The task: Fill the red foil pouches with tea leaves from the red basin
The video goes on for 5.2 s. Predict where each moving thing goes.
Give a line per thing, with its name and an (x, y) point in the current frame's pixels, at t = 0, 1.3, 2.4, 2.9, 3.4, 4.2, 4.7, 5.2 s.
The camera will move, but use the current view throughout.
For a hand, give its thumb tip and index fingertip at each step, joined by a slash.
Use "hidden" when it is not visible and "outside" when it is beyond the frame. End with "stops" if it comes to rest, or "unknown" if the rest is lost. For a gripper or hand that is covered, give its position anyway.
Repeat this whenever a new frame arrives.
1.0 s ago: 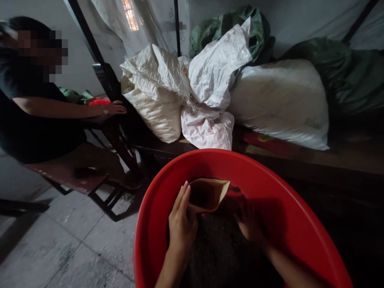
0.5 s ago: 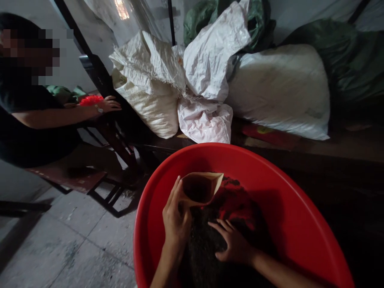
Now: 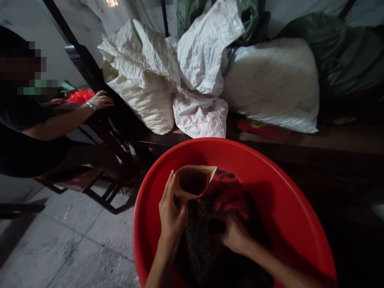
red foil pouch with tan lining: (194, 184) (194, 185) (196, 182) (195, 178) (192, 179) (190, 181) (195, 176) (192, 174)
left hand: (178, 195)/(176, 172) (179, 197)/(177, 172) (184, 194)/(184, 166) (182, 189)/(179, 161) (179, 188)/(173, 162) (185, 189)/(184, 168) (187, 183)/(186, 170) (184, 184)/(187, 171)
right hand: (214, 234)/(206, 223) (208, 239)/(210, 221) (199, 170)/(197, 162) (198, 211)/(197, 211) (176, 258)/(172, 230) (192, 197)/(186, 180) (232, 174)/(229, 171) (193, 231)/(190, 209)

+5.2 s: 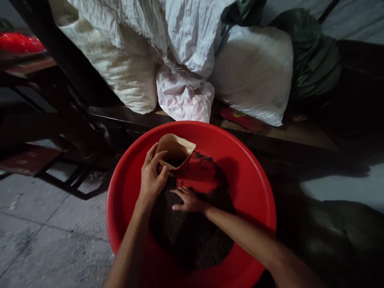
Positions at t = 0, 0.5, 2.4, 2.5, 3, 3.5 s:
left hand: (166, 165)/(169, 152) (168, 168)/(171, 152) (163, 170)/(161, 147) stops
right hand: (171, 209)/(170, 190) (182, 220)/(177, 208) unknown

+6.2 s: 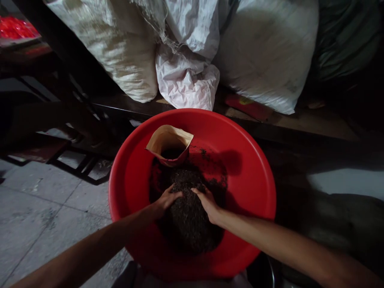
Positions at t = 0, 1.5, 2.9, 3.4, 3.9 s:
left hand: (188, 194)/(184, 186) (168, 124)/(170, 118) (186, 180)/(184, 179) (182, 232)/(190, 194) (186, 225)/(191, 195)
right hand: (193, 188)/(195, 184) (166, 116)/(165, 114) (186, 191)/(187, 184) (197, 237)/(193, 194) (193, 227)/(194, 193)

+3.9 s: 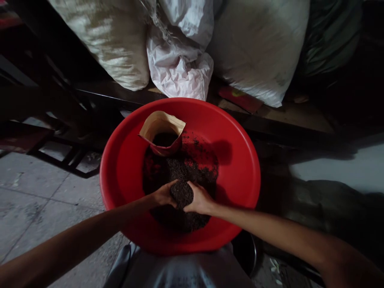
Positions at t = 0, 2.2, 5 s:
red foil pouch with tan lining: (163, 134) (163, 134) (202, 129)
left hand: (178, 209)/(183, 182) (164, 116)/(163, 113) (179, 135)/(184, 131)
right hand: (185, 210)/(186, 181) (162, 116)/(166, 111) (198, 137)/(200, 134)

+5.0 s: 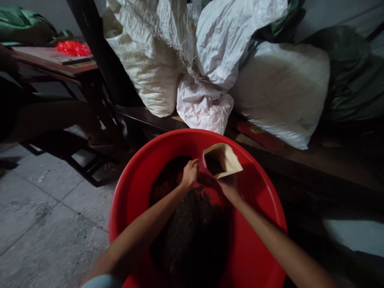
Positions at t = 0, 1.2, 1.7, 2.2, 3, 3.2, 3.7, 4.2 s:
red foil pouch with tan lining: (220, 163) (225, 154) (226, 155) (229, 157) (229, 162) stops
left hand: (195, 165)/(201, 161) (187, 169)/(189, 164) unknown
right hand: (215, 172)/(218, 168) (224, 166)/(229, 162) (224, 166)/(230, 161) (224, 168)/(230, 160) (208, 199)/(206, 193) (194, 202)/(192, 192) (189, 215)/(190, 215) (196, 216)/(194, 221)

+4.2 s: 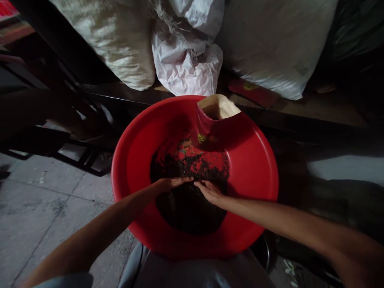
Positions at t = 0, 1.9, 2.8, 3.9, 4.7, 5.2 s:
red foil pouch with tan lining: (215, 118) (215, 118) (215, 118) (203, 162) (197, 166) (199, 162)
right hand: (195, 181)/(195, 185) (246, 71)/(228, 77) (226, 140)/(219, 135) (223, 159)/(221, 156) (227, 136)/(227, 135) (223, 155)/(210, 155)

